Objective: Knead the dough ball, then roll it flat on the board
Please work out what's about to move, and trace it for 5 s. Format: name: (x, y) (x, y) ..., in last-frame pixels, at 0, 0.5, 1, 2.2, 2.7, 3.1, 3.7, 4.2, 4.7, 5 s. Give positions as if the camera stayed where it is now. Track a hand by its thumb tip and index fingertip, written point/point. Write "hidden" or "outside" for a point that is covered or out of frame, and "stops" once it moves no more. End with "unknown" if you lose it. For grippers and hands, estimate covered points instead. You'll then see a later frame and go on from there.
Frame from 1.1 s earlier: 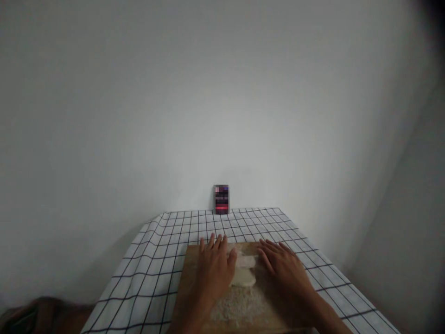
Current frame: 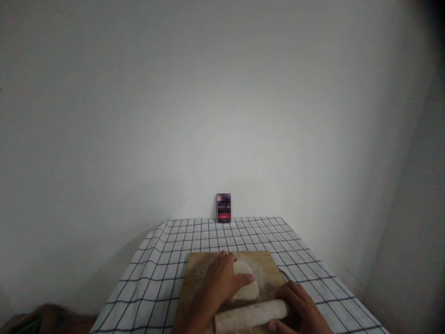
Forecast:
floured wooden rolling pin: (251, 315) (251, 322) (243, 282) (238, 285) (239, 295) (241, 303) (240, 313) (233, 285) (236, 287) (237, 290)
flattened piece of white dough: (241, 281) (232, 277) (235, 287) stops
left hand: (251, 280)/(241, 265) (228, 263)/(228, 258) (230, 267)/(233, 264) (223, 267)/(228, 250) unknown
right hand: (268, 322)/(273, 307) (266, 325)/(272, 309) (248, 288)/(260, 284) (253, 273)/(241, 257) unknown

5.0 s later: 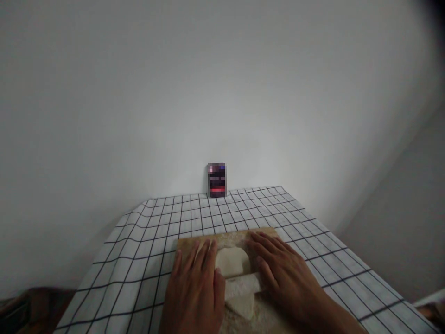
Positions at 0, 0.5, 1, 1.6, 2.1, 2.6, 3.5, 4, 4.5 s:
floured wooden rolling pin: (240, 286) (243, 298) (242, 299) (237, 280) (242, 301) (243, 321) (238, 291) (240, 302) (244, 328)
left hand: (214, 273)/(218, 246) (215, 291)/(220, 260) (217, 294)/(218, 261) (214, 261)/(214, 240) (219, 291)/(221, 260) (219, 309)/(223, 271) (219, 260)/(222, 240) (216, 286)/(221, 253) (216, 324)/(219, 280)
right hand: (258, 258)/(245, 243) (263, 277)/(249, 258) (260, 275)/(247, 258) (253, 252)/(242, 243) (261, 279)/(249, 267) (265, 314)/(257, 287) (261, 277)/(250, 262) (260, 288)/(247, 275) (265, 324)/(253, 298)

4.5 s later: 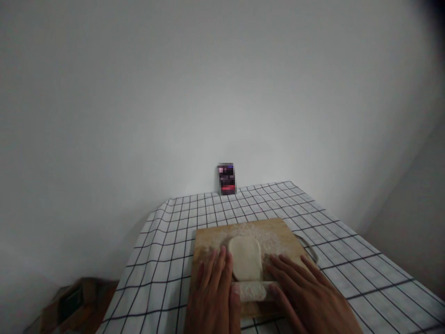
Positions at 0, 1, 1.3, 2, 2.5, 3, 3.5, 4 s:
floured wooden rolling pin: (253, 291) (250, 262) (248, 262) (247, 271) (251, 282) (252, 285) (248, 263) (246, 251)
left hand: (231, 289)/(231, 255) (236, 233)/(238, 219) (233, 237)/(236, 223) (228, 253)/(230, 233) (228, 273)/(229, 243) (229, 277)/(231, 248) (226, 249)/(227, 234) (227, 241)/(225, 226)
right hand: (270, 288)/(261, 272) (267, 255)/(257, 244) (266, 252)/(257, 241) (260, 264)/(254, 248) (262, 282)/(255, 258) (262, 291)/(257, 265) (252, 242)/(250, 233) (238, 221)/(239, 224)

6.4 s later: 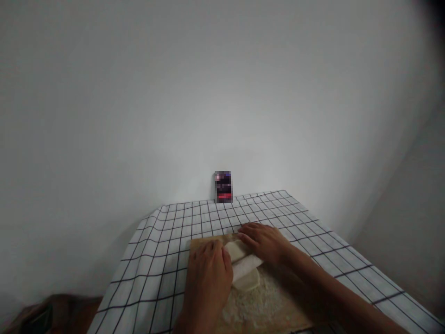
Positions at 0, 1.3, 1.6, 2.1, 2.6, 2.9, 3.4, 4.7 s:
floured wooden rolling pin: (243, 267) (252, 288) (254, 298) (248, 311) (241, 324) (240, 272) stops
flattened piece of white dough: (241, 264) (241, 264) (241, 264) (244, 275) (249, 272) (243, 269) stops
left hand: (222, 250)/(225, 254) (227, 273)/(228, 248) (231, 293)/(229, 260) (227, 262)/(225, 245) (237, 254)/(231, 242) (224, 239)/(223, 234) (227, 235)/(229, 236) (227, 243)/(224, 233)
right hand: (240, 235)/(238, 237) (267, 268)/(255, 258) (265, 297)/(261, 265) unknown

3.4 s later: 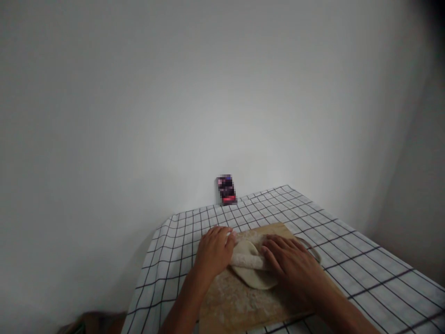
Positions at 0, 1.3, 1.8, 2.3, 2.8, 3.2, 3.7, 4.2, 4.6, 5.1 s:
floured wooden rolling pin: (248, 262) (247, 265) (249, 275) (248, 273) (247, 265) (247, 282) (258, 317) (277, 312) (254, 263) (251, 256)
left hand: (232, 234)/(234, 235) (233, 242)/(231, 233) (232, 255)/(233, 241) (234, 258)/(231, 243) (234, 240)/(231, 229) (233, 270)/(228, 249) (245, 261)/(235, 252) (249, 249)/(246, 238) (235, 240)/(240, 246) (232, 237)/(234, 241)
right hand: (267, 252)/(261, 251) (262, 251)/(258, 249) (265, 267)/(261, 252) (262, 262)/(257, 246) (262, 254)/(255, 243) (259, 289)/(255, 263) (288, 325)/(289, 304) (315, 321)/(307, 299) (274, 261)/(280, 258) (264, 225)/(269, 235)

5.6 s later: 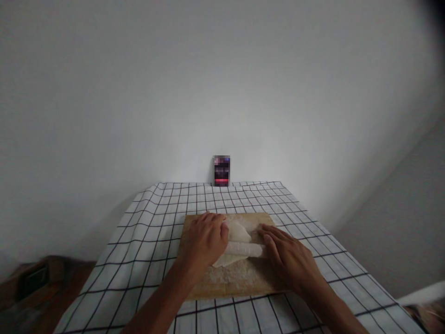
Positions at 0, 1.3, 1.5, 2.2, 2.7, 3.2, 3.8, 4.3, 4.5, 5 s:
floured wooden rolling pin: (241, 249) (241, 252) (241, 257) (235, 239) (239, 252) (237, 238) (241, 249) (237, 238) (239, 239) (243, 255)
left hand: (224, 224)/(227, 221) (224, 232)/(226, 219) (227, 237)/(227, 220) (224, 217)/(224, 210) (230, 231)/(229, 217) (226, 220)/(226, 213) (232, 231)/(230, 215) (226, 225)/(228, 218) (229, 219)/(226, 210) (234, 238)/(230, 218)
right hand: (266, 237)/(257, 234) (262, 236)/(254, 233) (264, 245)/(255, 238) (249, 216)/(247, 220) (261, 239)/(252, 234) (249, 215)/(248, 221) (258, 234)/(250, 228) (249, 216)/(247, 218) (250, 216)/(245, 215) (260, 242)/(253, 235)

